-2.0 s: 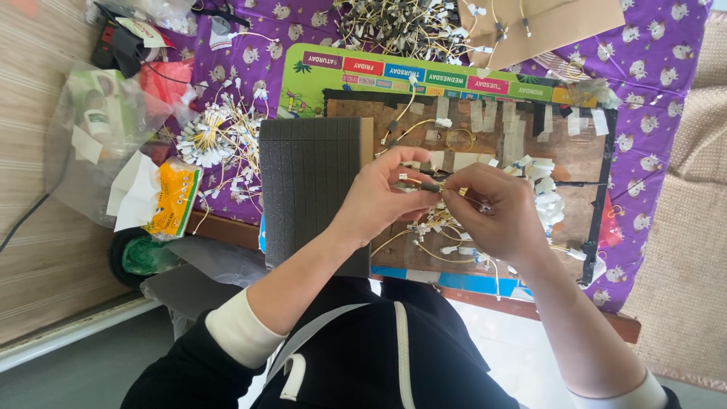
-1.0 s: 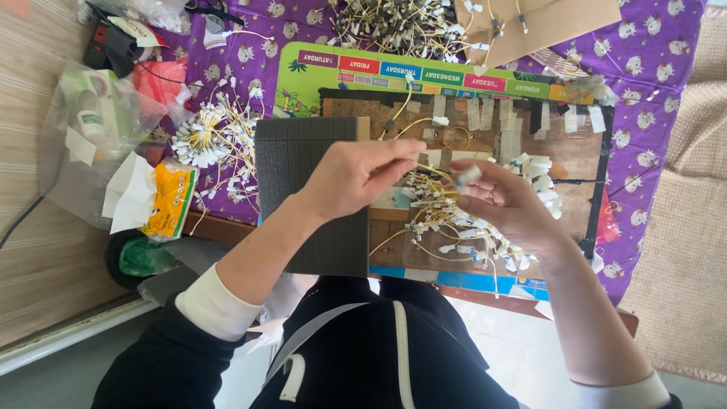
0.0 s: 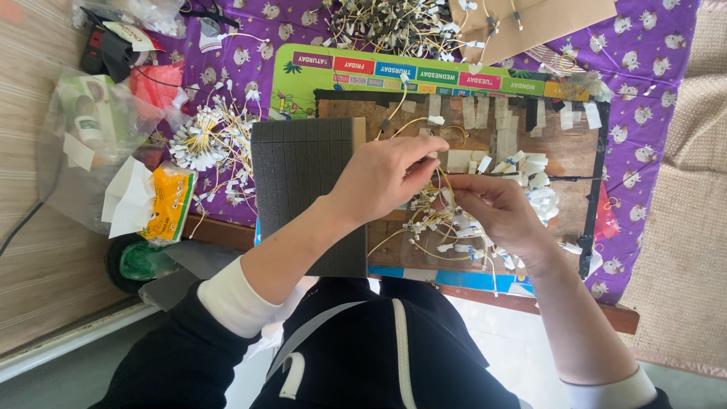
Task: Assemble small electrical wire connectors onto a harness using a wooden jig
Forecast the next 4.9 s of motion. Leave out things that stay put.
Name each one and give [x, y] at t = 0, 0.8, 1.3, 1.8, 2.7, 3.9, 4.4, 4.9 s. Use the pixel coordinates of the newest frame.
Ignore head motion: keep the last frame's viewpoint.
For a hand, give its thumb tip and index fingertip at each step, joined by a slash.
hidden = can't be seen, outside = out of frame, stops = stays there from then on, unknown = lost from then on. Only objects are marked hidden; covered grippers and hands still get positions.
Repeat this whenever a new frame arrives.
yellow wire with white connectors: [444, 180] [442, 158] [418, 137] stops
left hand: [433, 162]/[447, 149] [429, 145]/[439, 149] [396, 109]/[400, 106] [421, 166]/[431, 164] [349, 217]/[358, 189] [415, 197]/[408, 191] [417, 184]/[409, 187] [414, 176]/[420, 208]
right hand: [455, 196]/[436, 182] [479, 195]/[459, 179] [526, 177]/[527, 169] [449, 179]/[448, 147] [425, 176]/[422, 173] [433, 177]/[433, 162] [435, 177]/[432, 163] [438, 172]/[434, 171]

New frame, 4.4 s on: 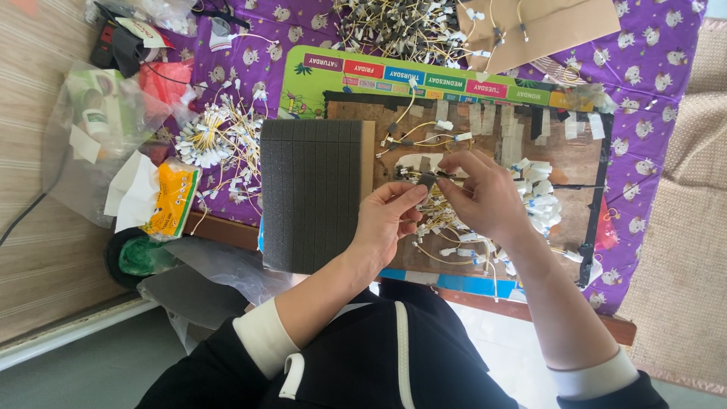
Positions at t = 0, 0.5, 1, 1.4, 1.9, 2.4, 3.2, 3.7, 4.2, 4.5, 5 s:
yellow wire with white connectors: [440, 176] [443, 176] [447, 198] [447, 196] [454, 196] [428, 123] [419, 144] stops
small gray foam strip: [426, 182] [426, 185] [434, 186] [432, 194] [444, 194] [420, 168] [396, 141] [396, 141] [396, 141] hidden hidden
small gray foam strip: hidden hidden hidden hidden hidden hidden [352, 136] [342, 138] [359, 135] [363, 150] [390, 155]
left hand: [426, 188]/[417, 191] [424, 180]/[428, 212] [421, 147]/[443, 177] [443, 208]/[440, 171] [434, 194]/[445, 156] [405, 119]/[411, 107] [351, 142]/[354, 132] [350, 150]/[341, 134] [356, 148]/[345, 142] [362, 164]/[352, 159] [400, 171]/[384, 162]
right hand: [443, 182]/[442, 168] [447, 177]/[443, 176] [453, 196]/[444, 199] [454, 197]/[450, 201] [459, 201]/[455, 205] [518, 185]/[512, 177] [456, 200]/[455, 200] [459, 197]/[455, 194] [447, 177]/[435, 167] [425, 172]/[418, 174] [425, 174]/[427, 179]

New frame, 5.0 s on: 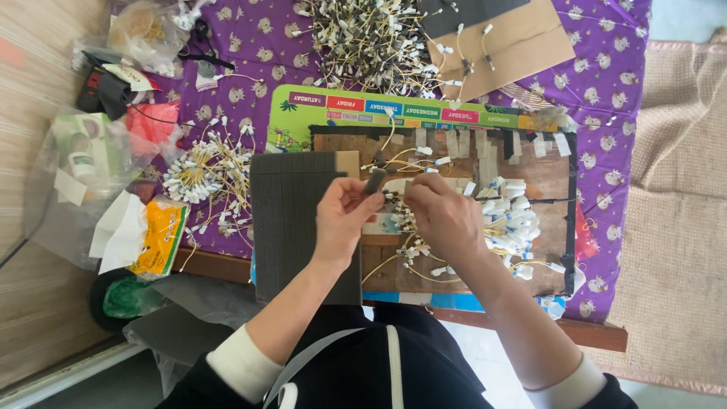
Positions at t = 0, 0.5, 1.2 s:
small gray foam strip: [375, 182] [409, 215] [412, 207]
left hand: [386, 196]/[370, 189] [411, 226]/[399, 226] [413, 217]/[403, 220]
right hand: [409, 198]/[411, 202] [426, 208]/[423, 195] [428, 208]/[422, 198]

